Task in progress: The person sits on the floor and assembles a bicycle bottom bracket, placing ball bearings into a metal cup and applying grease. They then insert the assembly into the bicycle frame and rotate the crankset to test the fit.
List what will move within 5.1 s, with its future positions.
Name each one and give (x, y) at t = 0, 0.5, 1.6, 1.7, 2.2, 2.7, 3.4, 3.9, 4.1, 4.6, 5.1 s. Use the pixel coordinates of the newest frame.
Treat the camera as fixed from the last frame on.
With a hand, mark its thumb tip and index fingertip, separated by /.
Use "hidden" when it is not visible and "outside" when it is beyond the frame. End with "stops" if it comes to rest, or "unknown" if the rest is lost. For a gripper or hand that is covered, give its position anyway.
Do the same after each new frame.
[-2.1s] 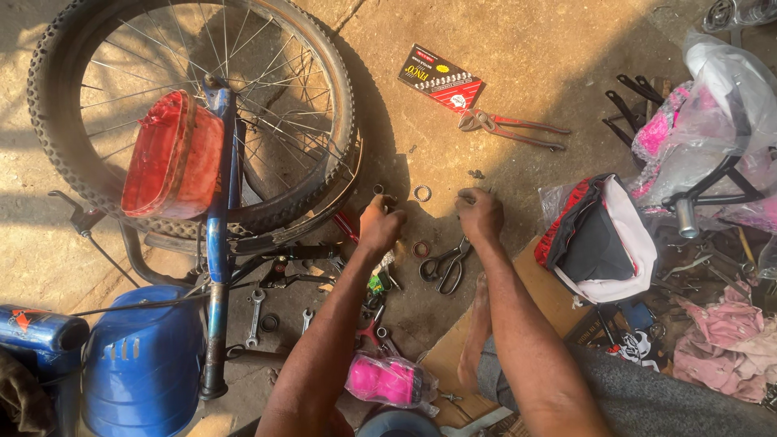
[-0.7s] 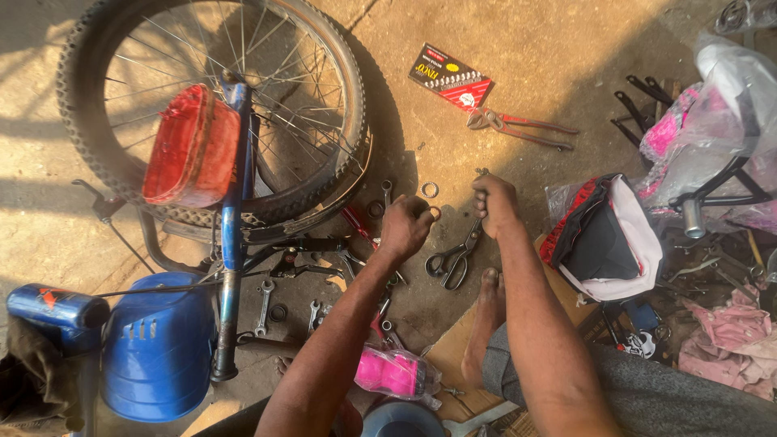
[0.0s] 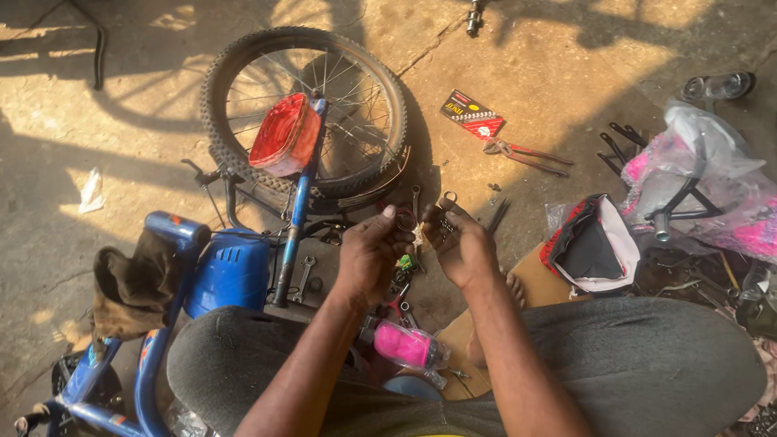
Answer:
left hand: (389, 208)/(406, 216) (405, 217)/(414, 227) (413, 223)/(417, 228) (413, 225)/(417, 228) (404, 211)/(414, 219) (406, 212)/(411, 222) (412, 218)/(417, 224) (404, 212)/(414, 219) (403, 211)/(409, 217) (406, 214)/(410, 218) (403, 218)/(412, 217)
right hand: (452, 213)/(445, 206) (459, 222)/(426, 217) (439, 210)/(417, 203) (439, 210)/(421, 206) (446, 210)/(424, 204) (444, 210)/(414, 203) (436, 209)/(418, 203) (442, 209)/(425, 203) (448, 209)/(417, 203) (438, 210)/(411, 199) (429, 216)/(418, 210)

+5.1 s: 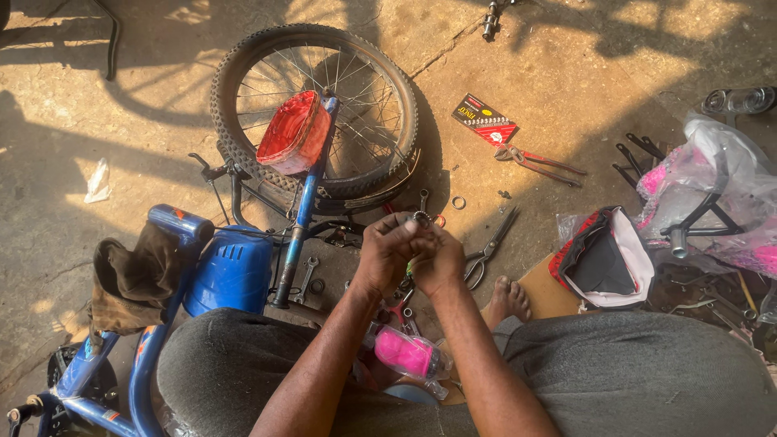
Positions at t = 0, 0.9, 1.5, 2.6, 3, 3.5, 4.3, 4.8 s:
right hand: (437, 222)/(426, 215) (449, 212)/(420, 205) (435, 209)/(417, 204) (445, 213)/(417, 205) (446, 212)/(416, 204) (455, 218)/(442, 210) (450, 211)/(417, 201) (444, 211)/(413, 202)

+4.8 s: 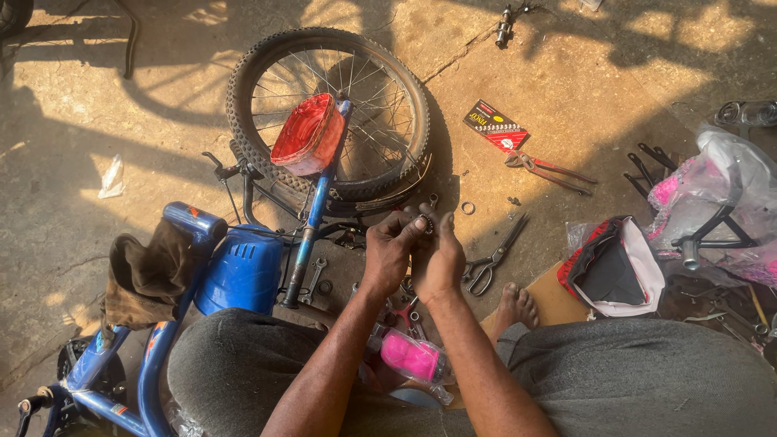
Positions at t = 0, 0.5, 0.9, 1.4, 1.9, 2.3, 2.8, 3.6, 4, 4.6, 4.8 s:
dark metal bearing cup: (425, 225) (422, 223) (427, 225) (426, 225) (428, 225) (411, 221) (414, 225) (389, 218) (381, 217) stops
dark steel ring: hidden hidden hidden hidden hidden hidden hidden (452, 218) (466, 238) stops
left hand: (423, 220)/(423, 227) (409, 210)/(421, 222) (424, 217)/(426, 226) (423, 218)/(424, 225) (420, 217)/(425, 227) (390, 203)/(408, 213) (394, 206)/(409, 211) (394, 214)/(388, 202) (391, 212)/(386, 207) stops
right hand: (456, 216)/(424, 206) (483, 220)/(469, 212) (468, 217)/(437, 209) (462, 221)/(429, 211) (452, 212)/(437, 207) (423, 238)/(426, 211) (408, 245)/(414, 213) (444, 225)/(458, 210) (460, 243)/(475, 232) (459, 249)/(477, 234) (458, 247)/(464, 243)

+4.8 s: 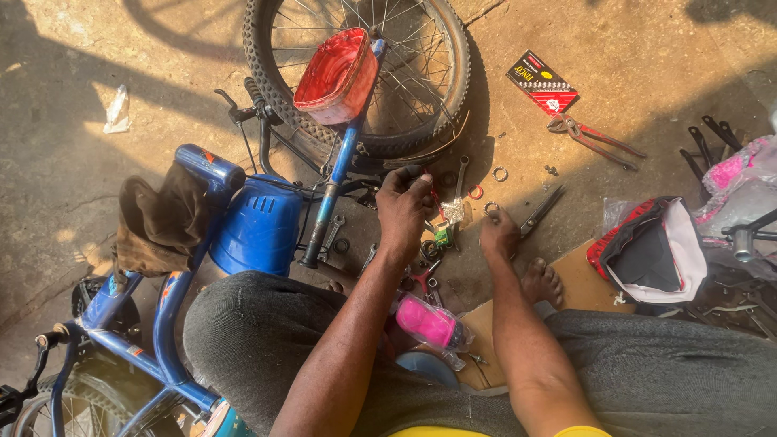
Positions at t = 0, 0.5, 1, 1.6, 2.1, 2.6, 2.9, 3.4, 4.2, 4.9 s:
small green box: (442, 235) (440, 237) (449, 229) (428, 192) (434, 194) (433, 207) (434, 200) (435, 189) (428, 185) (424, 193)
small clear packet of ball bearings: (453, 211) (453, 211) (453, 211) (453, 211) (453, 211) (453, 211) (453, 211) (453, 211) (463, 185) (454, 184)
left hand: (426, 177)/(422, 171) (423, 179)/(418, 174) (431, 186)/(423, 181) (409, 167)/(420, 183) (405, 171)/(426, 163) (429, 182)/(447, 190) (431, 200)/(428, 184) (418, 171)/(434, 175) (412, 172)/(429, 167) (408, 166)/(424, 172)
right hand: (485, 215)/(491, 211) (441, 225)/(446, 215) (436, 225)/(449, 220) (433, 188)/(425, 181) (427, 197)/(437, 176) (444, 194)/(439, 189) (426, 200)/(418, 185) (472, 195)/(483, 184) (465, 185)/(468, 178) (429, 192)/(425, 179)

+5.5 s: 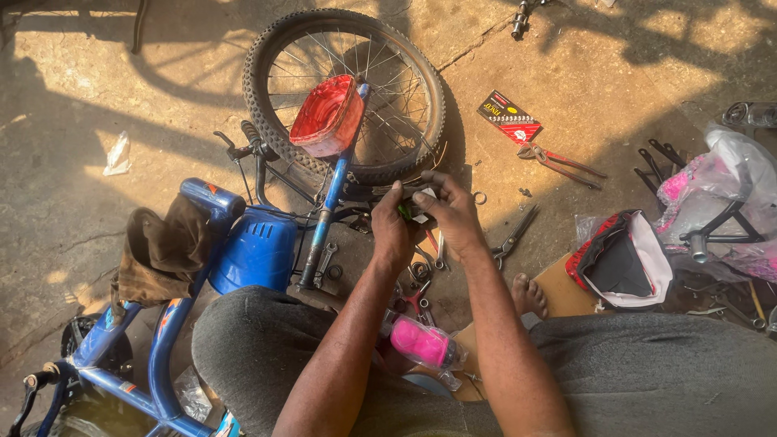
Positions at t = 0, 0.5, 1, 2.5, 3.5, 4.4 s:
copper-colored ring: hidden hidden hidden hidden (459, 215) (479, 204)
small green box: (413, 208) (406, 206) (407, 209) hidden (543, 174) (543, 174)
left hand: (393, 189)/(417, 194) (396, 188)/(409, 186) (401, 194)/(410, 187) (428, 198)/(412, 187) (418, 202)/(415, 203) (431, 203)/(427, 206)
right hand: (417, 198)/(422, 177) (423, 220)/(420, 184) (415, 202)/(417, 186) (422, 211)/(420, 207) (461, 218)/(462, 201) (475, 207)/(483, 203)

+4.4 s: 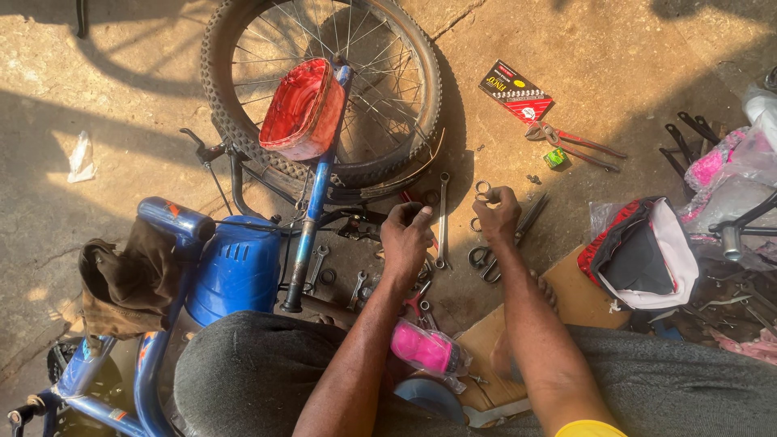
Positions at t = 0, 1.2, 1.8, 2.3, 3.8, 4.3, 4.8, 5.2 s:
red plastic grease tub: (301, 109) (301, 109) (301, 109) (301, 109) (633, 190) (615, 178) stops
dark metal bearing cup: (412, 214) (409, 217) (407, 217) (389, 190) (397, 235) (284, 260) (244, 271) (231, 276)
silver metal ring: (482, 187) (481, 188) (478, 186) (398, 187) (393, 240) (279, 266) (238, 277) (222, 283)
left hand: (427, 207)/(423, 207) (426, 212)/(420, 212) (424, 212)/(416, 213) (367, 187)/(396, 185) (374, 209)/(407, 211) (236, 250)/(279, 235) (187, 273)/(236, 246) (173, 280)/(220, 253)
right hand: (478, 199)/(487, 194) (478, 198)/(485, 173) (475, 193)/(482, 185) (405, 201)/(397, 168) (584, 156)/(571, 159) (329, 240)/(324, 234) (298, 300)/(313, 266) (300, 288)/(303, 272)

